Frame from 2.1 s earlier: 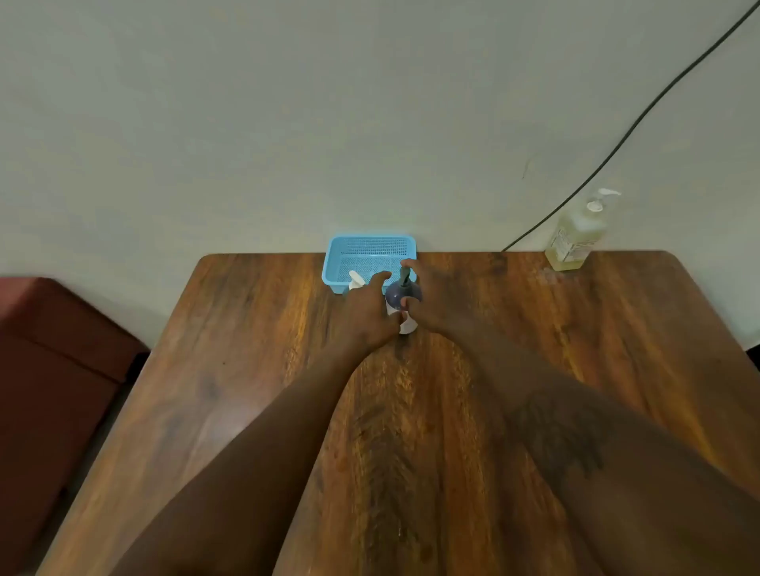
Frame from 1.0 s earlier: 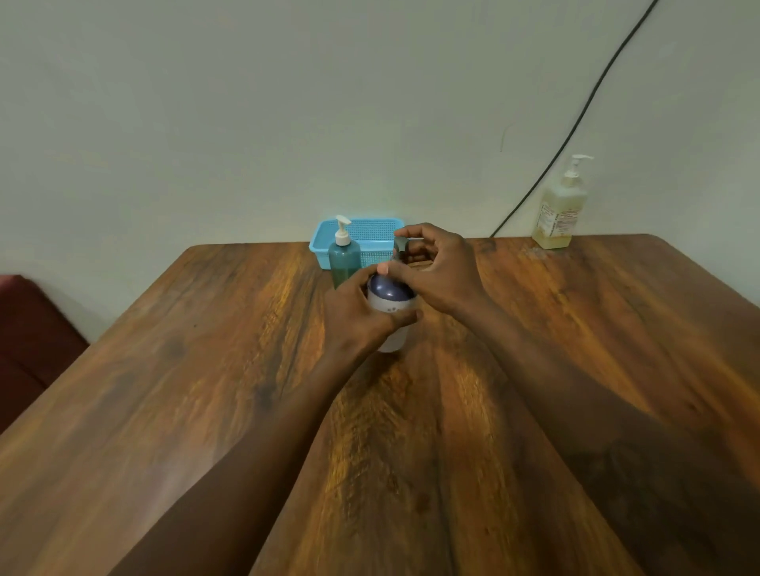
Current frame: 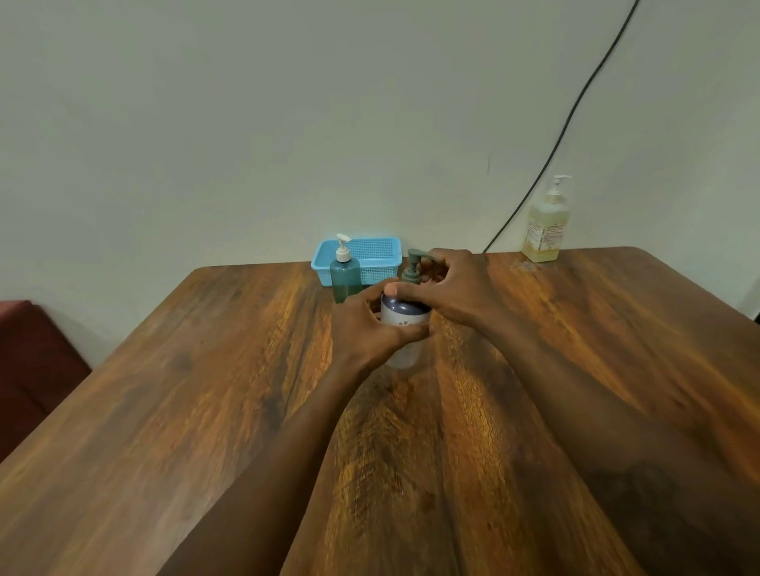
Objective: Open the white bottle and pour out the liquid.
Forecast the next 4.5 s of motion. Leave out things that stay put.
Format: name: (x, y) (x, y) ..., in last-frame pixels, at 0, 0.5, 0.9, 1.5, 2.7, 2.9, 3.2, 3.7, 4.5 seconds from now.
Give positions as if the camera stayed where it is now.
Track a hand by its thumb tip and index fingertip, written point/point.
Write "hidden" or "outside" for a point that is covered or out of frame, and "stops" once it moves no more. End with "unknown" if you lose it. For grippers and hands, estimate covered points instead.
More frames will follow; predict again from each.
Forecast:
purple bottle with white label: (405, 323) (402, 322) (400, 324) (396, 328) (364, 333) (368, 331) (370, 330) (376, 332) (371, 319)
dark green pump with yellow tube: (412, 268) (411, 268) (406, 269) (403, 271) (432, 248) (424, 261) (427, 297) (454, 334) (441, 353)
left hand: (432, 325)/(410, 282) (430, 323)/(403, 280) (427, 325)/(399, 285) (420, 329)/(395, 288) (387, 335)/(355, 298) (391, 333)/(357, 295) (394, 332)/(362, 294) (398, 335)/(367, 294) (414, 326)/(365, 277)
right hand: (392, 285)/(409, 272) (388, 281)/(415, 248) (385, 284)/(412, 242) (381, 282)/(406, 257) (427, 246)/(435, 228) (419, 267)/(425, 251) (423, 303)/(431, 292) (453, 340)/(457, 336) (440, 342)/(461, 327)

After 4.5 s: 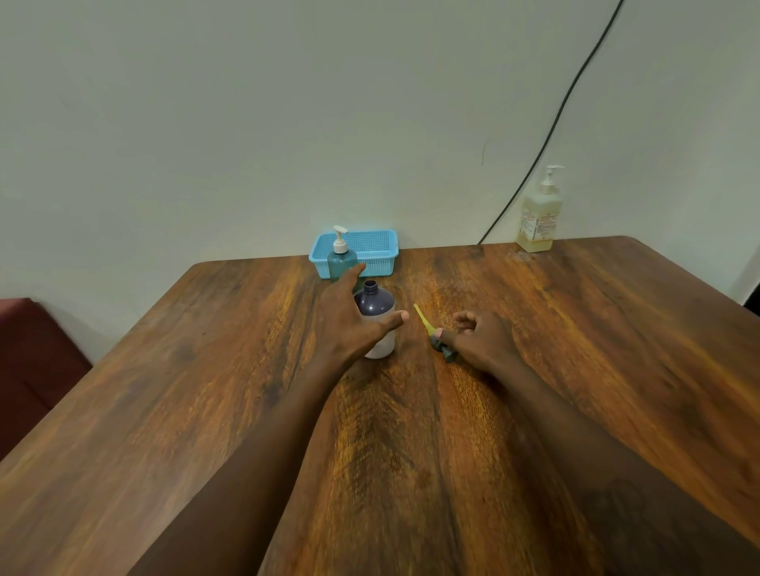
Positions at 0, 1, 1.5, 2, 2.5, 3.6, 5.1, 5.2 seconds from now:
dark green pump with yellow tube: (437, 340) (461, 350) stops
square translucent white bottle: (540, 220) (540, 220) (540, 220) (540, 220) (543, 217) (524, 256) (431, 326) (435, 328)
white pump with tube: (549, 179) (549, 179) (549, 179) (549, 179) (549, 182) (523, 191) (434, 242) (445, 244)
left hand: (410, 312)/(362, 267) (491, 273)/(457, 224) (544, 237)/(513, 202) (554, 219)/(526, 198) (545, 225)/(516, 208) (536, 236)/(507, 219) (444, 309)/(431, 278) (450, 312)/(433, 281)
right hand: (436, 329)/(457, 315) (481, 273)/(510, 253) (531, 235)/(560, 220) (537, 222)/(566, 208) (530, 225)/(551, 223) (511, 257)/(545, 246) (413, 258)/(429, 245) (408, 258)/(442, 251)

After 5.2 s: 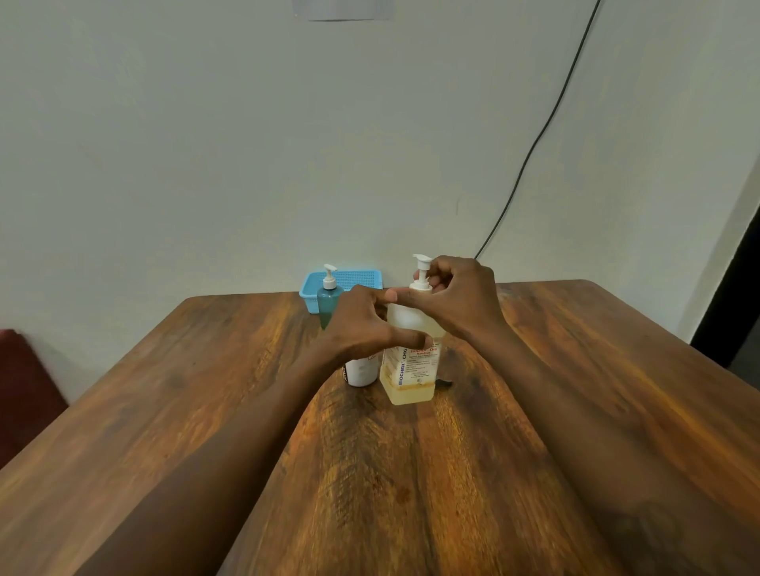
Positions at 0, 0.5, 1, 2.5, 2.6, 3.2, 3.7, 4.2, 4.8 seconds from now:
white pump with tube: (420, 279) (417, 280) (408, 283) (416, 277) (416, 287) (434, 264) (487, 222) (504, 246) (473, 344)
left hand: (425, 338)/(411, 311) (423, 334)/(409, 308) (416, 332)/(402, 308) (423, 341)/(410, 315) (424, 343)/(411, 317) (423, 348)/(399, 325) (425, 355)/(403, 326) (426, 355)/(405, 325) (427, 358)/(409, 322)
right hand: (389, 290)/(418, 286) (397, 289)/(418, 272) (410, 270)/(437, 234) (420, 286)/(437, 238) (417, 287)/(428, 246) (421, 265)/(442, 232) (480, 218)/(512, 198) (492, 245)/(532, 221) (468, 349)/(478, 345)

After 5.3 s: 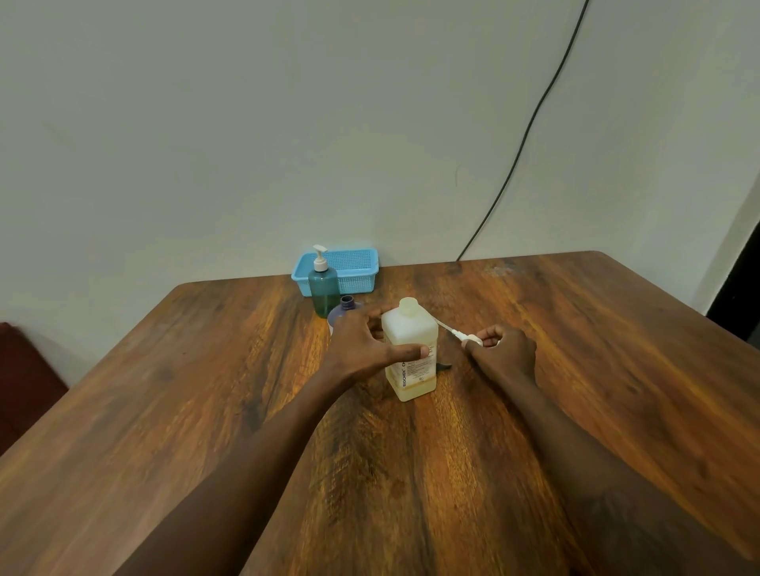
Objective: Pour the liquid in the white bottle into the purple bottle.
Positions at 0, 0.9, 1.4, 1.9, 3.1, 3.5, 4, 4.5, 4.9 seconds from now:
purple bottle with white label: (340, 318) (340, 318) (333, 339) (264, 370) (216, 379) (221, 383) (218, 389) (216, 390) (213, 392)
square translucent white bottle: (410, 352) (408, 351) (409, 350) (377, 352) (343, 321) stops
white pump with tube: (470, 341) hidden hidden hidden (344, 388) stops
left hand: (424, 346)/(401, 304) (357, 339)/(327, 295) (369, 344)/(342, 304) (332, 372)/(306, 318) (317, 373)/(287, 319) (318, 376)/(288, 323) (318, 381)/(291, 327) stops
right hand: (464, 342)/(477, 339) (397, 342)/(406, 294) (391, 373)/(399, 318) (352, 376)/(373, 315) (329, 349)/(346, 295) (336, 354)/(346, 295) (341, 355)/(342, 295) stops

